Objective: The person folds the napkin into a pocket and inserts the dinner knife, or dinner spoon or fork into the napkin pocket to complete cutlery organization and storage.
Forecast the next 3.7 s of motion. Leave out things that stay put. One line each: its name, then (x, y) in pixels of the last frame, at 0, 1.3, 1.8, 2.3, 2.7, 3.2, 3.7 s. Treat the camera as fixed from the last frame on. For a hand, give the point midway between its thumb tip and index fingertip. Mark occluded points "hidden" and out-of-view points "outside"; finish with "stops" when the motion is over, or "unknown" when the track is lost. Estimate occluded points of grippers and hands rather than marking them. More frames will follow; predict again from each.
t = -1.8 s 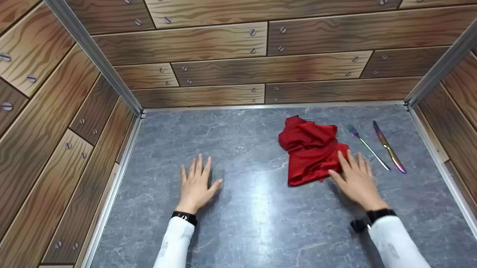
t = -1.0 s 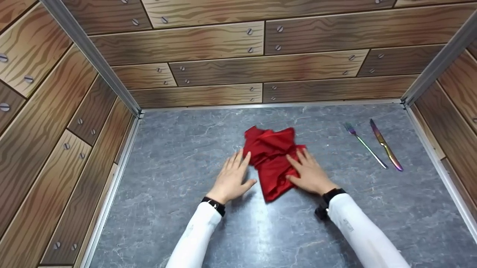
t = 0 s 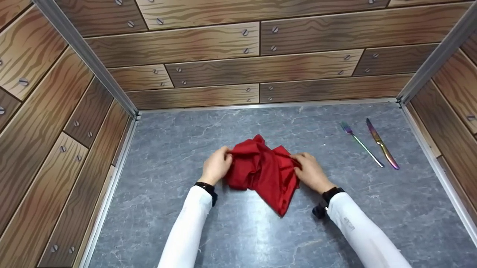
red satin napkin: (264, 170) (267, 164) (271, 168) (269, 175) (266, 174) (265, 167) (264, 157)
left hand: (239, 156) (214, 168) (241, 172) (240, 175) (229, 166) (209, 149) (201, 134)
right hand: (298, 163) (331, 149) (325, 173) (325, 176) (334, 164) (338, 147) (336, 129)

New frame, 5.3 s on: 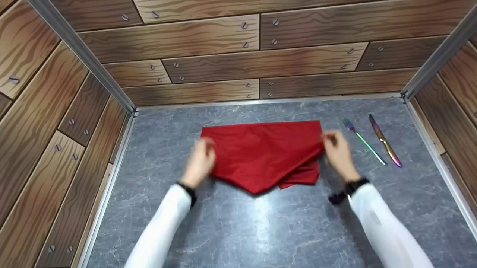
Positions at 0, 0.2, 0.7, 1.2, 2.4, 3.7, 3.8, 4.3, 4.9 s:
red satin napkin: (262, 154) (262, 154) (262, 151) (263, 148) (263, 155) (255, 152) (254, 155) (251, 159) (253, 167)

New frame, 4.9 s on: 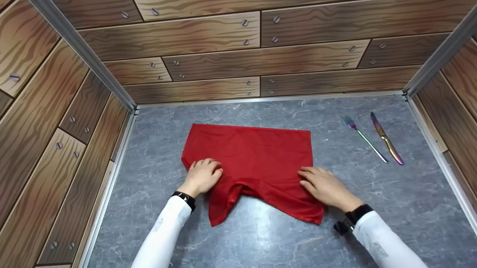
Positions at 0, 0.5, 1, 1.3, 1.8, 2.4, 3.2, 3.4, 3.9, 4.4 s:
red satin napkin: (253, 165) (259, 162) (264, 158) (266, 158) (266, 158) (268, 160) stops
left hand: (230, 170) (237, 168) (245, 161) (247, 159) (249, 160) (246, 177) unknown
right hand: (305, 179) (310, 165) (316, 154) (317, 150) (321, 149) (329, 183) (320, 181) (320, 180) (318, 180) (319, 187)

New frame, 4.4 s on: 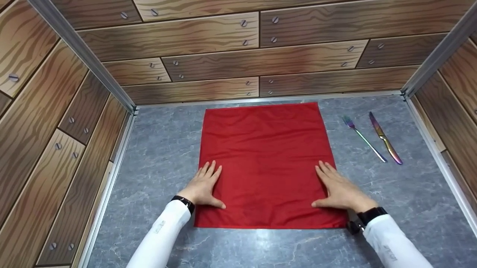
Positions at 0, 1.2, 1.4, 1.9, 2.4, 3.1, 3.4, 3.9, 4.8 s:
left hand: (231, 188) (242, 152) (241, 153) (234, 182) (234, 195) (234, 194) (233, 186) (232, 169) (219, 134)
right hand: (318, 187) (297, 148) (298, 148) (313, 178) (316, 194) (316, 194) (315, 188) (316, 165) (319, 126)

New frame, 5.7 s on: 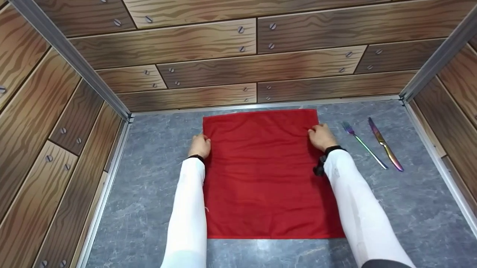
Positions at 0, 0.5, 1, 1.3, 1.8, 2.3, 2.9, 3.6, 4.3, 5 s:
red satin napkin: (265, 172) (266, 173) (266, 173) (267, 173) (268, 173) (269, 173) (269, 172) (267, 168) (266, 158) (267, 169)
left hand: (217, 144) (217, 144) (221, 141) (220, 137) (223, 134) (230, 144) (220, 136) (205, 116) (202, 123) (202, 163)
right hand: (316, 133) (316, 136) (316, 128) (318, 125) (315, 120) (316, 121) (318, 117) (329, 107) (332, 110) (344, 150)

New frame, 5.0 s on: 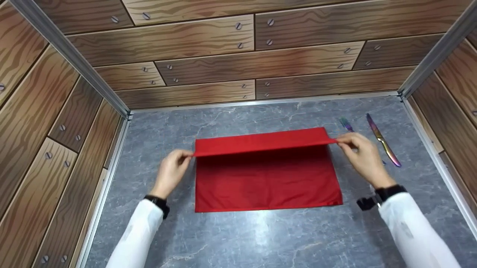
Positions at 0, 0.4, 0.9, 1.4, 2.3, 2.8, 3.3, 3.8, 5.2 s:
red satin napkin: (265, 165) (266, 171) (265, 175) stops
left hand: (200, 159) (202, 186) (206, 204) (208, 210) (208, 212) (207, 212) (207, 212) (237, 176) (236, 154)
right hand: (342, 146) (345, 176) (344, 199) (343, 206) (341, 206) (343, 207) (343, 206) (308, 171) (268, 155)

